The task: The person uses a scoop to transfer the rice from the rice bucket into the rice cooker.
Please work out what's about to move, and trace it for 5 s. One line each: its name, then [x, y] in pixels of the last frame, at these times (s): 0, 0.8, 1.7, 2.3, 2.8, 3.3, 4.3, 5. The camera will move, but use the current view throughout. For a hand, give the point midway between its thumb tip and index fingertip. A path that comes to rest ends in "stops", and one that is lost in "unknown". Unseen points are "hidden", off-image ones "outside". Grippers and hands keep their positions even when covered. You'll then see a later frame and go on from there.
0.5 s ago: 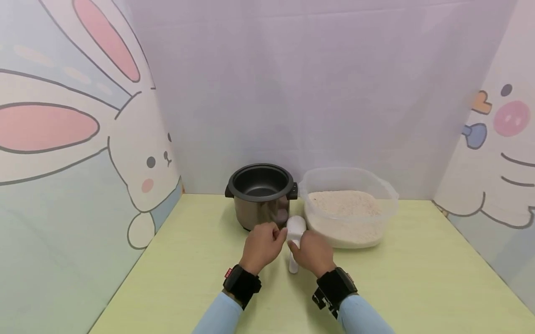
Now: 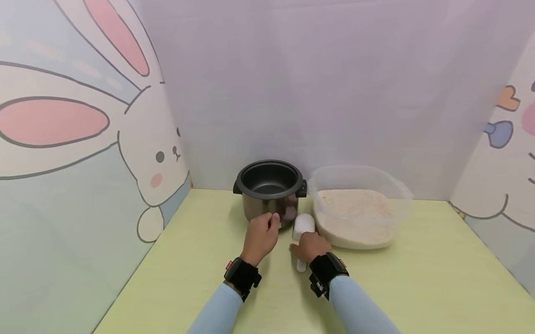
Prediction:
white plastic rice scoop: [303, 233] [306, 231] [315, 237] [331, 239] [331, 211] [347, 185] [375, 188] [371, 195]
left hand: [278, 222] [248, 202] [241, 179] [244, 180] stops
right hand: [300, 247] [307, 247] [325, 252] [344, 255] [344, 229] [359, 204] [385, 203] [381, 209]

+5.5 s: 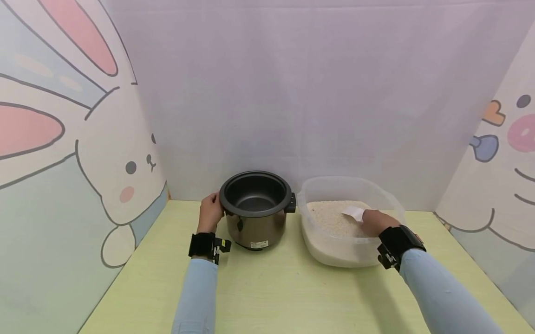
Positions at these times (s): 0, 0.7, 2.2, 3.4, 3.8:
white plastic rice scoop: [356, 215] [350, 218] [338, 221] [338, 190] hidden
right hand: [366, 227] [360, 229] [351, 223] [350, 195] unknown

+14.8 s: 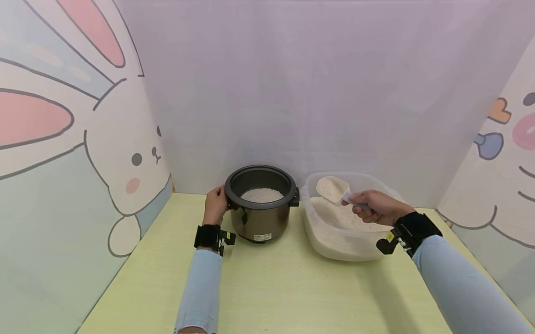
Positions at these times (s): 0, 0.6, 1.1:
white plastic rice scoop: [339, 193] [328, 168] [305, 156]
right hand: [349, 201] [333, 176] [310, 166]

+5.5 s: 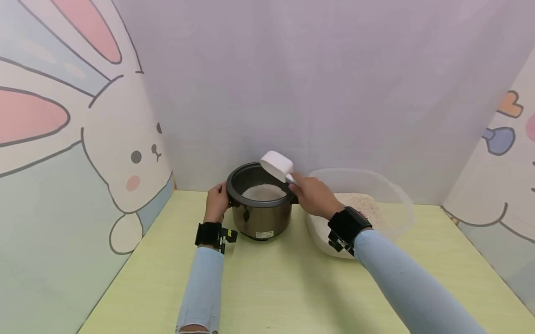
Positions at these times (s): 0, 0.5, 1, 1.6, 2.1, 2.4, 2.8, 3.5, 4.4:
white plastic rice scoop: [280, 169] [329, 166] [350, 184] [369, 196] [363, 200] [355, 207] [352, 210] [348, 215] [339, 212]
right hand: [294, 183] [337, 180] [357, 198] [376, 214] [373, 217] [368, 219] [364, 219] [359, 222] [349, 219]

